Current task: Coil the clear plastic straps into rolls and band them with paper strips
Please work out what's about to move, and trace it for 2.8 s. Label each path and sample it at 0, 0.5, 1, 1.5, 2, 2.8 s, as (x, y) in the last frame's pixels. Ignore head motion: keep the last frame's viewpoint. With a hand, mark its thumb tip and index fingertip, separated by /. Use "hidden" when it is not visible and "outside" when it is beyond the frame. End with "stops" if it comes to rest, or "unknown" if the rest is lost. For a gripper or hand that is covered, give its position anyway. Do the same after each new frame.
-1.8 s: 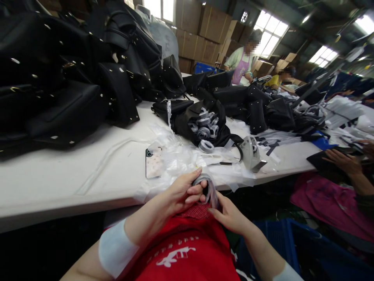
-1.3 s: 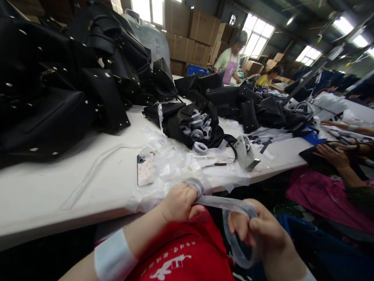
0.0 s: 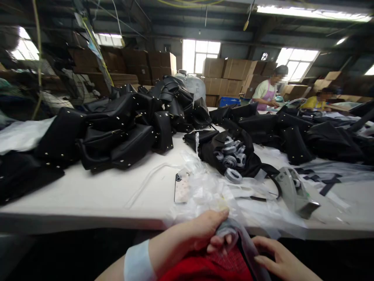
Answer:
coiled strap in clear plastic: (233, 233) (208, 196) (239, 229) (226, 210) (228, 211) (232, 220)
left hand: (227, 207)/(230, 241) (202, 179)/(212, 191) (235, 234)/(220, 249) (225, 198)/(228, 203) (225, 202)/(229, 205) (222, 201)/(225, 205)
right hand: (253, 259)/(244, 252) (242, 240)/(236, 241) (253, 232)/(250, 233) (233, 219)/(219, 232) (233, 220)/(226, 213) (236, 220)/(231, 213)

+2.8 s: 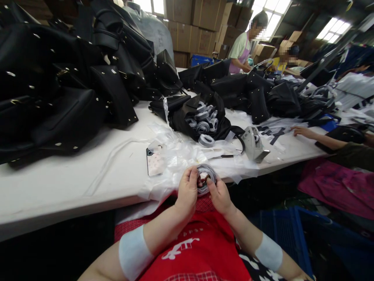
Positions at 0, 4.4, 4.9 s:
right hand: (208, 178)/(204, 173) (233, 136)/(234, 136) (246, 138)/(246, 138)

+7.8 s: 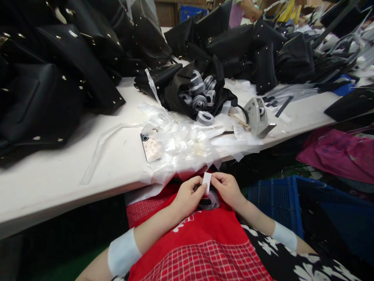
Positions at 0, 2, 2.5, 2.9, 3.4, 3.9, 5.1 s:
coiled strap in clear plastic: (209, 200) (213, 173) (213, 172) (213, 171) (212, 170) (203, 172) hidden
paper band strip: (206, 183) (209, 175) (210, 174) (211, 173) (212, 172) (203, 173) hidden
left hand: (206, 185)/(206, 192) (212, 177)/(208, 173) unknown
right hand: (209, 178)/(205, 181) (228, 178)/(223, 161) (274, 118)/(267, 123) (274, 130)/(274, 135) (220, 173)/(220, 177) (207, 178)/(205, 180) (246, 94)/(244, 96)

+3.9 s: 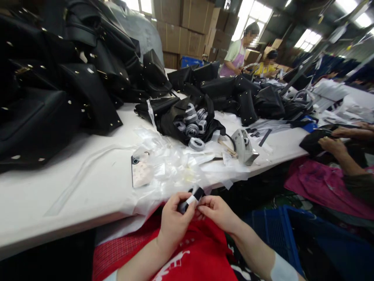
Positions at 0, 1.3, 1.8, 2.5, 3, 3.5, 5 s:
long black strap: (232, 142) (232, 142) (226, 140) (250, 123) (313, 117) (301, 250) (233, 204)
left hand: (193, 202)/(192, 198) (191, 194)/(192, 191) (193, 198)/(194, 198) (198, 184)/(201, 184) (248, 168)/(247, 160) (245, 257)/(243, 259) unknown
right hand: (195, 207)/(194, 210) (231, 126)/(230, 127) (224, 140)/(227, 137) (249, 109)/(247, 110) outside unknown

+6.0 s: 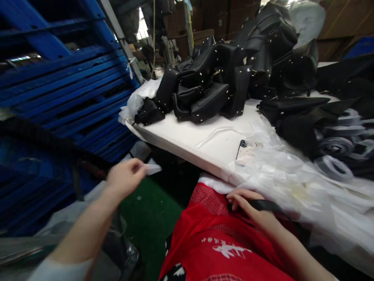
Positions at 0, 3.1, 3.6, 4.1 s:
long black strap: (261, 205) hidden hidden (240, 189)

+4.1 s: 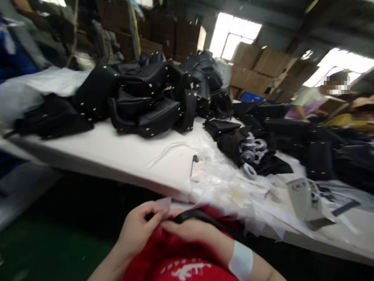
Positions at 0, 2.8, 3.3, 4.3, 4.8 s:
long black strap: (202, 216) (217, 198) (201, 209) hidden hidden
clear plastic sleeve strip: (162, 205) (188, 196) (170, 225) hidden hidden
coiled strap in clear plastic: (250, 171) (250, 171) (250, 171) (250, 166) (244, 148)
left hand: (165, 213)/(164, 216) (191, 208)/(189, 214) (181, 206)/(180, 212) unknown
right hand: (163, 220)/(158, 224) (202, 189)/(185, 192) (213, 186)/(199, 190) (247, 169)/(246, 167) (241, 153)/(242, 151)

